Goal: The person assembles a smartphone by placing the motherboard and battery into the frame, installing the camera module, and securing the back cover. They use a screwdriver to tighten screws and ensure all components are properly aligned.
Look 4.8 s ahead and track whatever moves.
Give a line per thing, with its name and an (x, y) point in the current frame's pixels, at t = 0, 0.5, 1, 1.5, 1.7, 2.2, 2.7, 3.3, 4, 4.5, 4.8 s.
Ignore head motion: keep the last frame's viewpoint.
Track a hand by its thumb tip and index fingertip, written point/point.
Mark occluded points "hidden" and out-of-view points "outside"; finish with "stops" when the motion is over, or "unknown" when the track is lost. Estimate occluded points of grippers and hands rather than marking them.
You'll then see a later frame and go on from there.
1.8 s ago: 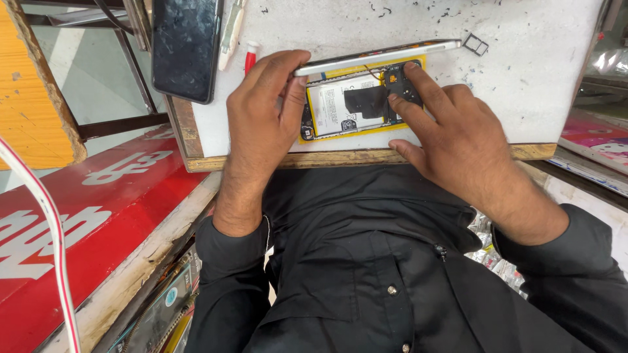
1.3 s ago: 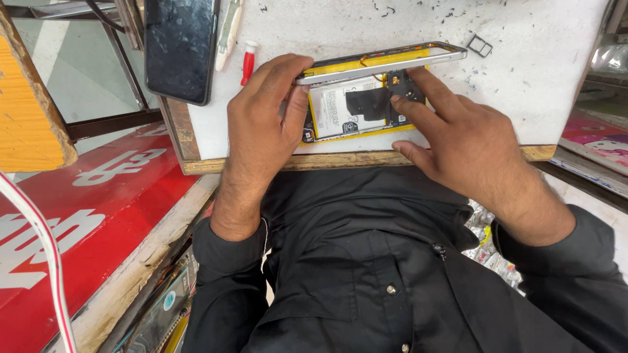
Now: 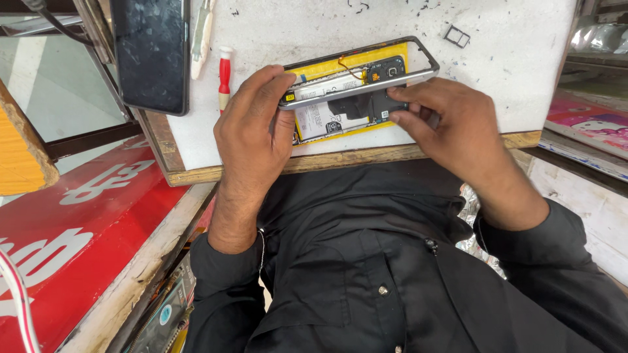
opened smartphone body with battery: (348, 102) (349, 104) (345, 104) (346, 100) (340, 104) (345, 103) (343, 101) (343, 104) (365, 94) (375, 71) (379, 95)
silver phone frame: (358, 74) (358, 78) (353, 89) (346, 98) (339, 102) (345, 101) (343, 101) (343, 104) (365, 94) (375, 71) (379, 95)
left hand: (289, 101)/(288, 75) (293, 109)/(293, 80) (289, 127)/(294, 97) (283, 133)/(281, 98) (293, 132)/(272, 90) (295, 130)/(275, 87) (284, 122)/(267, 85) (286, 116)/(268, 80) (362, 76)/(355, 59) (346, 57)/(345, 64) (351, 56)/(357, 56)
right hand: (394, 118)/(394, 92) (398, 116)/(401, 98) (406, 117)/(409, 111) (413, 119)/(423, 81) (392, 128)/(407, 80) (391, 133)/(406, 69) (314, 156)/(297, 101) (310, 150)/(288, 99) (353, 145)/(352, 137) (453, 61)/(458, 15) (450, 16)/(399, 11)

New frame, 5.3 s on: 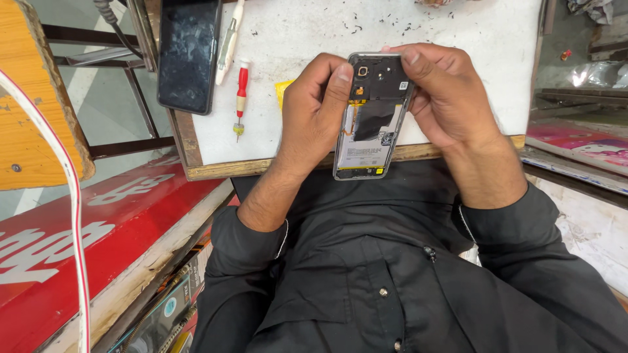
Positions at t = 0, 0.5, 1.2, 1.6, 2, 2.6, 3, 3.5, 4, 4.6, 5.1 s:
opened smartphone body with battery: (373, 116) (362, 115) (373, 93) (369, 57) (379, 50) (345, 57) (347, 64) (343, 62) (334, 64) (324, 63) (334, 75)
silver phone frame: (373, 116) (362, 115) (367, 95) (367, 57) (390, 49) (363, 45) (365, 53) (366, 43) (352, 49) (339, 55) (349, 64)
phone display panel with printed film: hidden hidden hidden hidden (352, 68) (332, 81) (333, 89) (333, 97) (326, 100) (311, 98) (323, 101)
left hand: (347, 69)/(353, 80) (331, 59)/(341, 79) (358, 149)/(374, 66) (387, 114)/(360, 25) (372, 110)/(351, 33) (310, 77)/(328, 74) (312, 91)/(328, 86) (309, 102)/(326, 80) (296, 102)/(315, 99) (285, 97)/(301, 94) (303, 103)/(320, 98)
right hand: (408, 46)/(380, 51) (400, 58)/(377, 80) (389, 17)/(364, 38) (360, 85)/outside (376, 65)/outside (372, 81)/(385, 51) (380, 79)/(393, 63) (384, 74)/(398, 60) (394, 87)/(403, 73) (397, 93)/(406, 78) (360, 84)/(375, 69)

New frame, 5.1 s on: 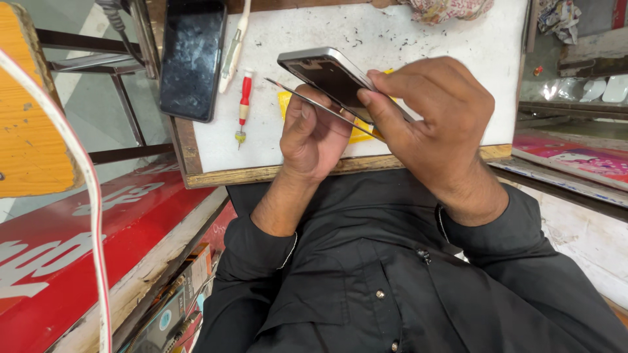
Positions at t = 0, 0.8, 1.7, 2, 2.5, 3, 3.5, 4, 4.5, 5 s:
opened smartphone body with battery: (339, 83) (356, 84) (400, 63) (402, 58) (411, 64) (406, 63) (403, 63) (376, 60) (390, 83) (397, 80)
silver phone frame: (353, 73) (356, 74) (393, 54) (396, 52) (404, 59) (400, 59) (398, 60) (370, 57) (397, 81) (405, 75)
phone display panel with printed film: (326, 108) (357, 114) (423, 76) (423, 75) (435, 71) (440, 67) (438, 69) (412, 75) (353, 63) (358, 63)
left hand: (306, 110)/(323, 105) (329, 118)/(341, 111) (383, 82)/(375, 65) (389, 74)/(380, 52) (377, 103)/(370, 82) (364, 117)/(355, 100) (366, 120)/(355, 119) (383, 106)/(377, 80) (335, 57)/(357, 55) (335, 51)/(352, 46)
right hand: (365, 92)/(380, 78) (379, 90)/(383, 60) (459, 35)/(421, 35) (455, 43)/(417, 29) (474, 33)/(436, 31) (483, 29)/(446, 32) (480, 27)/(445, 29) (451, 21)/(398, 13) (440, 59)/(415, 64) (414, 98)/(405, 130)

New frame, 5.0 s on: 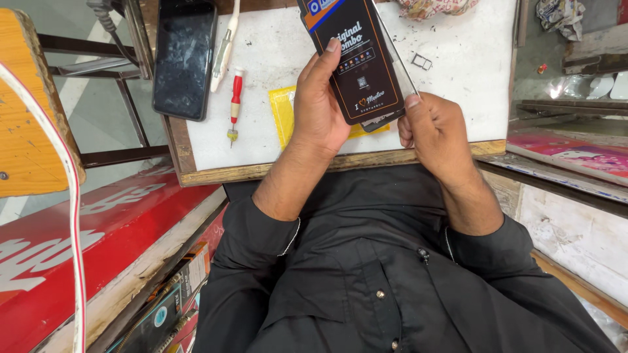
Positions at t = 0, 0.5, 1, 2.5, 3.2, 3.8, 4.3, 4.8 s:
opened smartphone body with battery: (392, 74) (383, 63) (351, 78) (343, 83) (341, 81) (337, 99) (337, 94) (335, 111)
silver phone frame: (400, 69) (389, 59) (357, 72) (343, 83) (341, 81) (337, 99) (337, 98) (335, 111)
phone display panel with printed film: (353, 57) (327, 58) (312, 70) (349, 81) (346, 84) (342, 82) (340, 81) hidden
left hand: (331, 45)/(347, 40) (315, 69)/(333, 58) (296, 73)/(336, 50) (346, 94)/(342, 58) (314, 115)/(319, 84) (330, 124)/(341, 100) (288, 109)/(294, 92) (303, 146)/(305, 119)
right hand: (409, 92)/(402, 125) (374, 103)/(367, 106) (379, 128)/(401, 142) (382, 85)/(358, 86) (393, 95)/(395, 60) (402, 114)/(402, 90) (372, 100)/(374, 84) (374, 138)/(369, 124)

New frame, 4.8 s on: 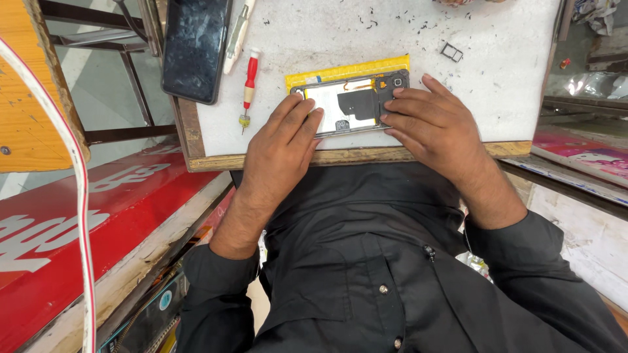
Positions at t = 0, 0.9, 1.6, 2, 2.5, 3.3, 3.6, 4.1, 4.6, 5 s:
opened smartphone body with battery: (350, 104) (353, 100) (353, 100) (353, 100) (353, 101) (355, 90) (357, 89) (360, 87) (353, 95) (350, 96)
silver phone frame: (350, 104) (353, 100) (353, 100) (353, 100) (353, 101) (355, 90) (357, 89) (360, 87) (353, 95) (350, 96)
red and white screwdriver: (249, 86) (249, 75) (269, 56) (280, 105) (302, 100) (401, 97) (409, 91) (404, 96) (364, 151) (317, 157)
left hand: (316, 139)/(319, 112) (243, 107)/(227, 71) (255, 85)/(249, 56) (290, 116)/(276, 111) (311, 116)/(293, 111) (394, 103)/(389, 97) (398, 100)/(393, 98) (394, 108)/(389, 102) (379, 149)/(374, 139) (343, 153)/(329, 145)
right hand: (389, 134)/(385, 119) (386, 128)/(402, 66) (469, 92)/(466, 86) (391, 136)/(410, 74) (389, 133)/(408, 79) (389, 125)/(424, 49) (385, 126)/(421, 50) (383, 125)/(409, 45) (392, 134)/(398, 75) (395, 117)/(402, 78)

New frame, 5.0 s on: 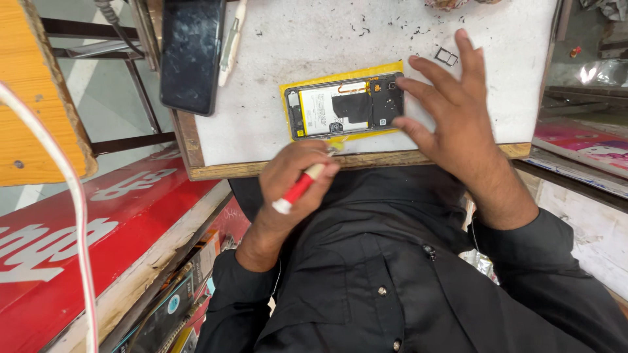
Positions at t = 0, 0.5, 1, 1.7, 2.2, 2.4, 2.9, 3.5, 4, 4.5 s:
red and white screwdriver: (309, 178) (360, 129) (354, 110) (354, 101) (356, 102) (358, 101) (355, 97) (327, 148) (378, 132) (255, 138)
left hand: (339, 163)/(325, 155) (360, 137)/(355, 128) (357, 120)/(348, 110) (360, 110)/(351, 93) (361, 111)/(350, 98) (363, 111)/(352, 101) (361, 107)/(350, 93) (344, 148)/(348, 144) (396, 141)/(391, 135) (288, 139)/(236, 115)
right hand: (393, 123)/(398, 83) (381, 90)/(386, 82) (378, 91)/(384, 79) (460, 115)/(471, 117) (382, 90)/(387, 84) (381, 88)/(387, 80) (390, 131)/(394, 129) (459, 105)/(462, 98) (448, 100)/(454, 99) (398, 133)/(394, 128)

